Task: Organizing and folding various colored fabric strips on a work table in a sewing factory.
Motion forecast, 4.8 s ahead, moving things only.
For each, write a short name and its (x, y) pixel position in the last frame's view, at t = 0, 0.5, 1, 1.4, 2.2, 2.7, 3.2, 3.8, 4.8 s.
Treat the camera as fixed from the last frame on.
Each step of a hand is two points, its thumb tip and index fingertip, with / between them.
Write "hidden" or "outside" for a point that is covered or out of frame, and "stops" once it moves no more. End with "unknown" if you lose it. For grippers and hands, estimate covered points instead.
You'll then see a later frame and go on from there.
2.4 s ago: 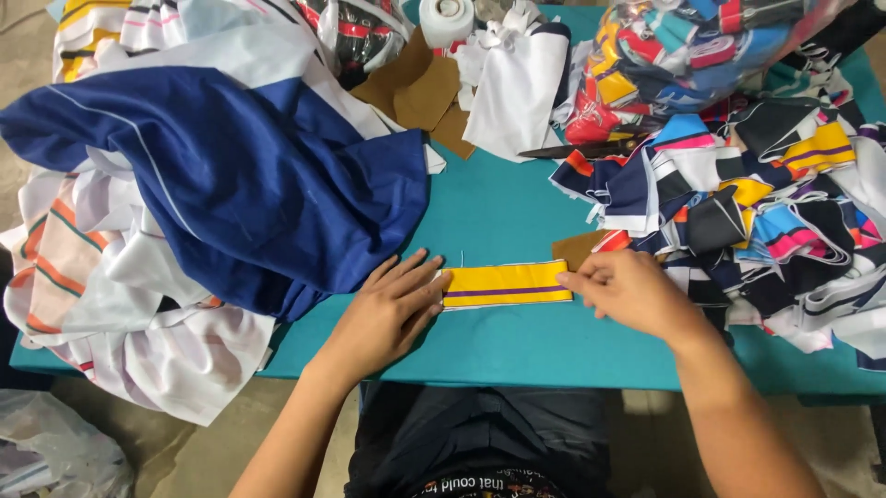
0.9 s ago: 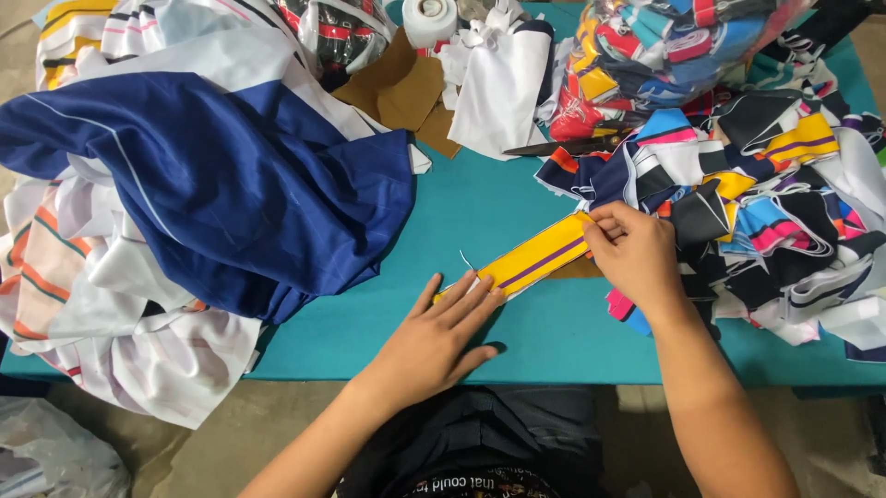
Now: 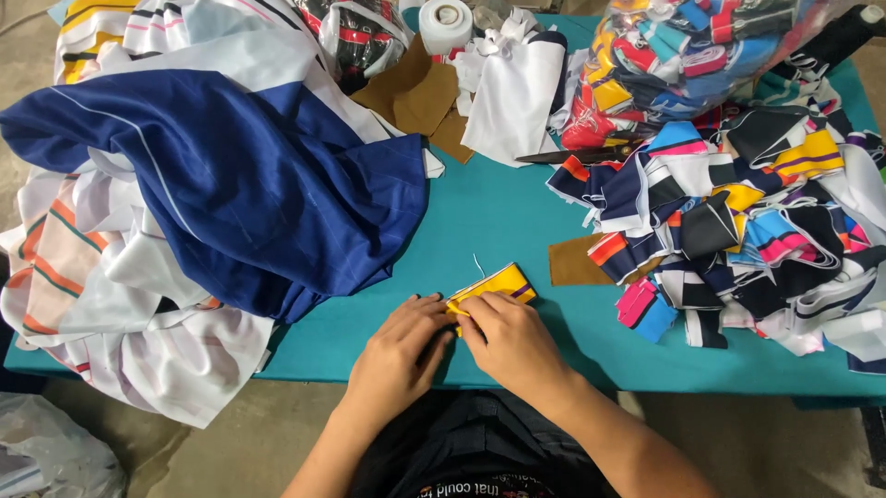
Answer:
yellow fabric strips with purple stripe: (490, 295) (486, 303) (483, 307) (495, 271) (504, 206) (503, 202) (502, 203) (507, 230) (493, 219)
left hand: (450, 337)/(454, 316) (456, 341)/(463, 318) (486, 322)/(475, 275) (476, 275)/(475, 270) (486, 212)/(487, 189) (485, 201)/(480, 196) (475, 203)/(489, 176) (508, 228)/(507, 232) (490, 205)/(496, 214)
right hand: (462, 316)/(468, 320) (502, 282)/(513, 265) (488, 300)/(493, 297) (528, 270)/(526, 253) (518, 207)/(518, 201) (518, 202)/(512, 184) (524, 202)/(521, 191) (511, 207)/(511, 201) (517, 220)/(504, 212)

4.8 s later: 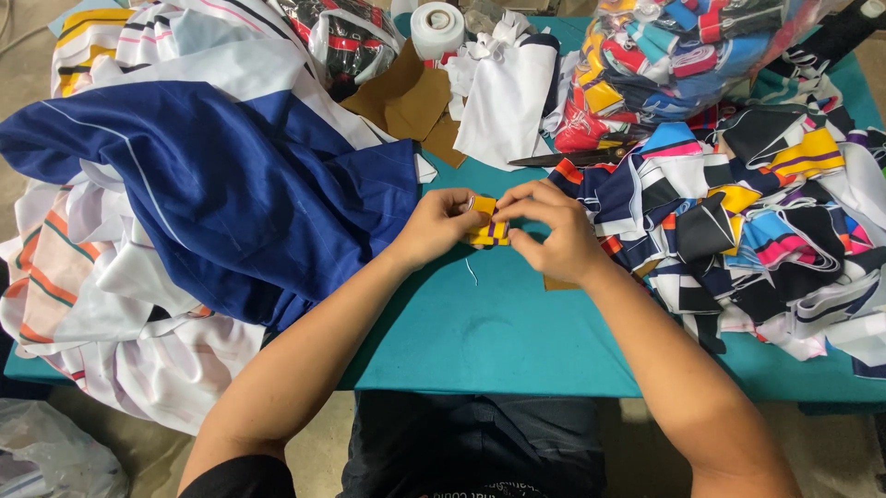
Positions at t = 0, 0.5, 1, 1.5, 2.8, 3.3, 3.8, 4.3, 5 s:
left hand: (484, 208)/(490, 217) (483, 220)/(486, 212) (491, 225)/(492, 207) (491, 215)/(495, 201) (501, 221)/(498, 208) (497, 232)/(496, 223) (486, 225)/(494, 213) (488, 217)/(489, 210) (497, 225)/(493, 203)
right hand: (511, 223)/(497, 215) (510, 228)/(505, 210) (509, 220)/(504, 204) (502, 220)/(498, 188) (503, 218)/(504, 209) (506, 221)/(507, 210) (502, 220)/(498, 216) (500, 223)/(497, 220) (500, 222)/(499, 204)

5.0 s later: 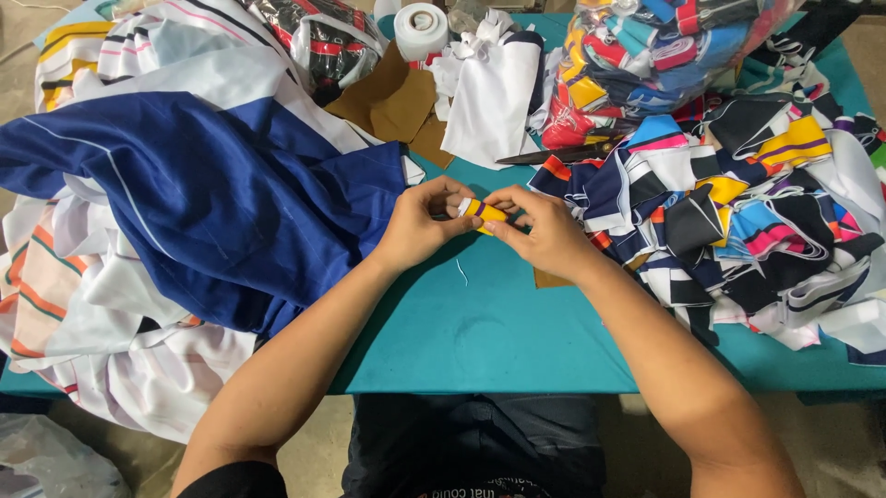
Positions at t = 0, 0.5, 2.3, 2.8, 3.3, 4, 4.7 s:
bunch of black and white fabric strips: hidden hidden hidden hidden hidden (635, 194) (526, 221)
blue, pink and white fabric bundle: (662, 145) (662, 145) (662, 145) (662, 145) (662, 145) (662, 145) (625, 169)
left hand: (486, 223)/(480, 202) (482, 217)/(478, 196) (470, 221)/(471, 218) (468, 225)/(472, 222) (491, 226)/(493, 222) (629, 214)/(649, 167) (523, 231)/(535, 203)

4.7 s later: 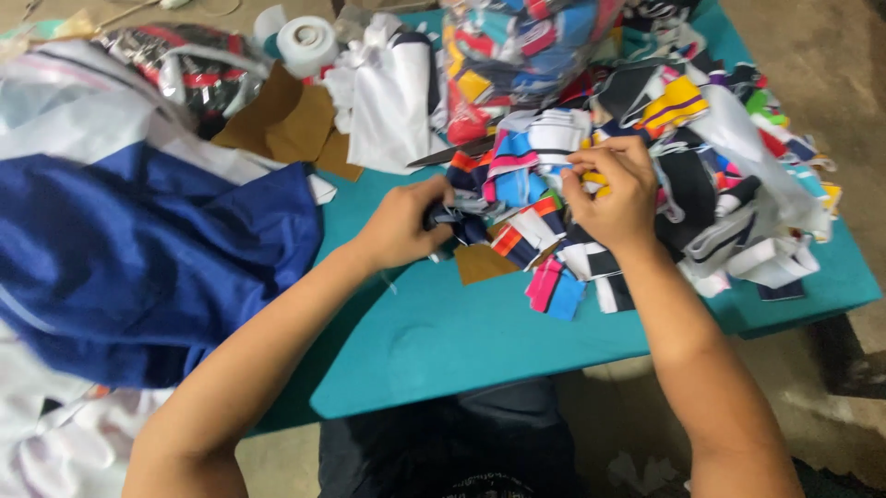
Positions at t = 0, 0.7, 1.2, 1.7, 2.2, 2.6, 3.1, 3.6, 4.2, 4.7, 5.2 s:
bunch of black and white fabric strips: (448, 221) (377, 233) (370, 240) (358, 225) (409, 172) (329, 189) (350, 200) (377, 223) (378, 214) (396, 222) (367, 244)
navy fabric strip with white edge: (464, 221) (397, 226) (384, 230) (410, 208) (445, 209) (417, 234) (591, 96) (561, 119) stops
blue, pink and white fabric bundle: (533, 155) (565, 121) hidden hidden hidden hidden hidden hidden hidden hidden hidden
brown cardboard piece: (483, 261) (483, 261) (483, 261) (483, 261) (483, 261) (483, 261) (483, 261) (483, 261) (483, 261) (445, 185) (403, 226)
pink and blue folded fabric piece: (555, 289) (555, 289) (555, 289) (555, 289) (555, 289) (555, 289) (555, 289) (555, 289) (555, 289) (503, 224) (459, 245)
green and black fabric piece: hidden (518, 210) (518, 210) (518, 210) (518, 210) (518, 210) (518, 210) (518, 210) (516, 187) (515, 168) (492, 212)
left hand: (447, 231)/(453, 202) (399, 230)/(395, 226) (387, 234)/(389, 229) (379, 213)/(372, 227) (363, 190)/(363, 201) (308, 176)/(308, 197) (358, 211)/(346, 220) (385, 231)/(369, 249) (326, 191)/(318, 223) (378, 209)/(367, 225) (320, 169)/(320, 189)
right hand: (566, 166)/(570, 160) (594, 111)/(584, 115) (394, 234)/(380, 201) (439, 171)/(437, 170) (491, 133)/(490, 125) (416, 226)/(427, 197) (577, 107)/(638, 79) (384, 271)/(381, 216) (480, 213)/(487, 172) (518, 195)/(526, 188) (374, 272)/(367, 261)

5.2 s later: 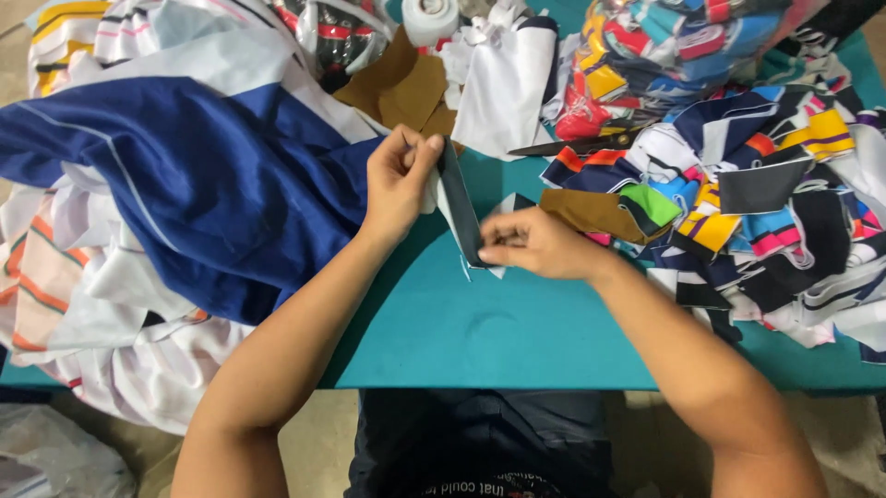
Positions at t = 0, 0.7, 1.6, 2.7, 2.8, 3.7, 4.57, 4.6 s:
bunch of black and white fabric strips: (468, 221) (491, 221) (480, 218) (506, 224) (507, 224) (462, 214) (506, 220) (507, 223)
left hand: (435, 139)/(430, 159) (486, 217)/(495, 173) (471, 179)/(470, 173) (521, 261)/(508, 236) (520, 252)/(501, 239) (397, 153)/(412, 129) (520, 256)/(537, 208) (517, 255)/(529, 217)
right hand: (474, 250)/(466, 238) (484, 242)/(494, 236) (493, 232)/(488, 220) (546, 184)/(510, 209) (536, 195)/(518, 227) (512, 293)/(477, 288) (528, 248)/(483, 231) (527, 252)/(483, 237)

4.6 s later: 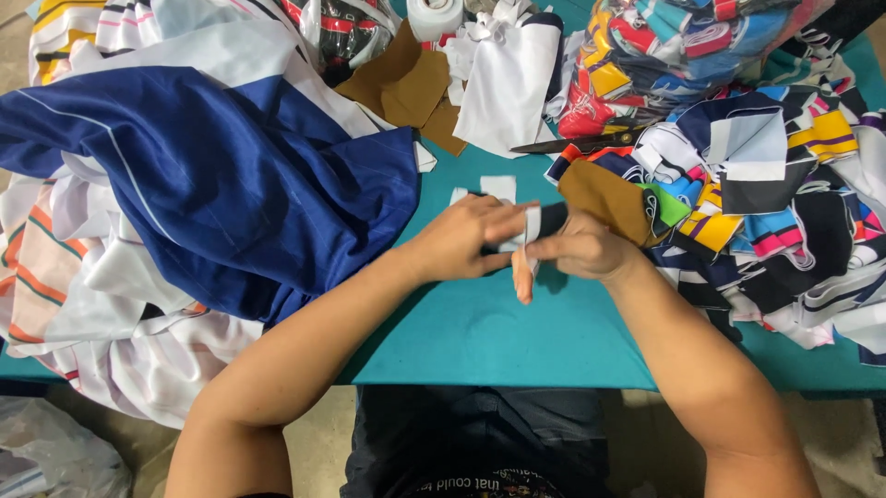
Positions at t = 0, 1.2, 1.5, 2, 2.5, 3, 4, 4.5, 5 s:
bunch of black and white fabric strips: (509, 221) (463, 195) (462, 198) (471, 229) (448, 193) (468, 217) (505, 229) (495, 222) (498, 239)
left hand: (519, 254)/(532, 216) (444, 155)/(445, 171) (433, 153)/(449, 171) (455, 195)/(479, 192) (396, 133)/(416, 141) (441, 165)/(470, 163) (475, 244)/(517, 169) (495, 215)/(502, 212) (485, 219)/(480, 228)
right hand: (529, 251)/(486, 234) (493, 226)/(498, 236) (491, 229)/(486, 221) (499, 234)/(483, 229) (498, 231)/(502, 236) (481, 241)/(479, 200) (509, 216)/(506, 227) (510, 217)/(509, 232) (543, 239)/(542, 210)

